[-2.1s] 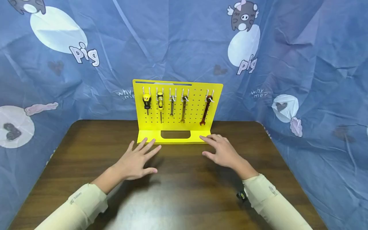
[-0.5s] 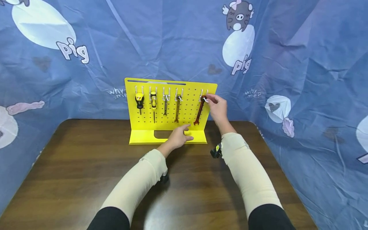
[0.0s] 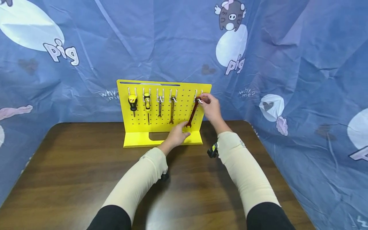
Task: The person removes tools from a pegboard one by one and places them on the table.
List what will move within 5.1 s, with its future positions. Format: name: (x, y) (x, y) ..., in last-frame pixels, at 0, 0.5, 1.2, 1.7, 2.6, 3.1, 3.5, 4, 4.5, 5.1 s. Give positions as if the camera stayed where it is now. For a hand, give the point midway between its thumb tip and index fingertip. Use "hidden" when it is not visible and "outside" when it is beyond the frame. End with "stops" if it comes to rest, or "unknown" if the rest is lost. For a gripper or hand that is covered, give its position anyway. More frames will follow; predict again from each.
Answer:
red wrench: (193, 112) (195, 115) (198, 119) (199, 121) (203, 123) (207, 141) (205, 155) (203, 161) stops
left hand: (187, 126) (190, 127) (195, 133) (197, 137) (201, 140) (206, 158) (203, 171) (203, 176) stops
right hand: (197, 99) (198, 101) (199, 102) (198, 103) (200, 102) (203, 119) (201, 133) (199, 140) (198, 142) (197, 145)

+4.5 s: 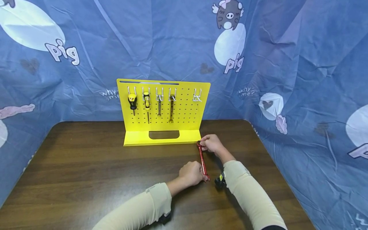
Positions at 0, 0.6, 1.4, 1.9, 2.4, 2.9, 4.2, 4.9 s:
gold wrench: (172, 109) (172, 109) (172, 109) (172, 109) (172, 109) (172, 109) (172, 113) (175, 119)
left hand: (202, 175) (202, 173) (202, 173) (199, 166) (186, 147) (172, 128) (171, 124) (175, 131)
right hand: (198, 141) (196, 143) (195, 145) (197, 137) (188, 119) (178, 104) (173, 99) (173, 100)

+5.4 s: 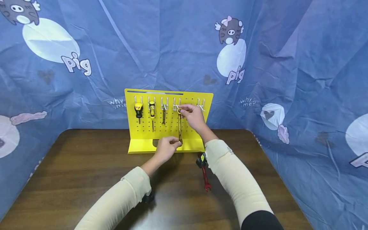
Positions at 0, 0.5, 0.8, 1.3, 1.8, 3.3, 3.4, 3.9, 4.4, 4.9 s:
gold wrench: (180, 127) (183, 129) (188, 138) (193, 160) (195, 170) (196, 169) (196, 169) (196, 170) (193, 178) (193, 178)
left hand: (179, 141) (182, 144) (187, 153) (191, 174) (193, 183) (193, 183) (193, 183) (193, 182) (192, 179) (180, 154)
right hand: (178, 109) (181, 109) (185, 118) (190, 139) (192, 149) (194, 154) (194, 154) (193, 153) (189, 146) (178, 124)

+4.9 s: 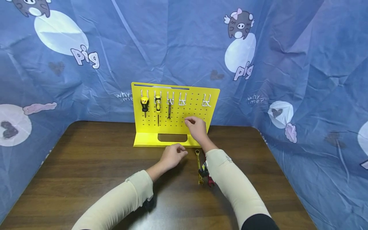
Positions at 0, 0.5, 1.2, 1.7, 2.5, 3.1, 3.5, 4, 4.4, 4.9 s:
small silver wrench: (170, 109) (170, 109) (170, 110) (170, 116) (173, 118) (184, 135) (188, 148) (190, 161) stops
left hand: (184, 150) (169, 130) (165, 126) (167, 125) (173, 129) (182, 145) (186, 156) (188, 169) stops
right hand: (183, 120) (170, 105) (168, 103) (168, 104) (171, 106) (183, 121) (186, 133) (188, 147) (189, 148) (191, 151)

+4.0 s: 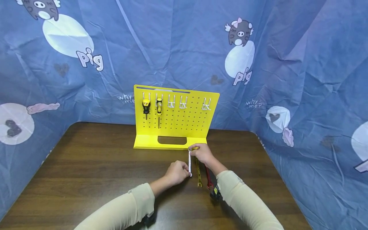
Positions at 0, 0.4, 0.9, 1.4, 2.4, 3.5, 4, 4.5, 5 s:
long yellow and black screwdriver: (159, 111) (159, 111) (159, 111) (159, 111) (159, 111) (159, 114) (158, 116) (158, 118) (170, 127)
left hand: (187, 171) (188, 171) (188, 171) (188, 172) (165, 139) (158, 130) (159, 134) (161, 137) (171, 147)
right hand: (188, 149) (189, 151) (190, 153) (189, 155) (165, 117) (158, 104) (158, 105) (159, 107) (170, 117)

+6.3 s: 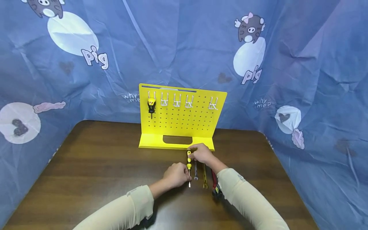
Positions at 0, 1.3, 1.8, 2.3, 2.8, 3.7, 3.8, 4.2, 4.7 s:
stubby yellow and black screwdriver: (152, 106) (152, 106) (152, 106) (152, 108) (150, 110) (162, 122) (166, 126) (178, 145) (182, 157)
left hand: (187, 175) (165, 145) (151, 117) (154, 118) (152, 120) (164, 134) (167, 138) (178, 154) (181, 164)
right hand: (186, 151) (173, 130) (151, 105) (151, 104) (149, 105) (161, 117) (164, 122) (175, 139) (179, 151)

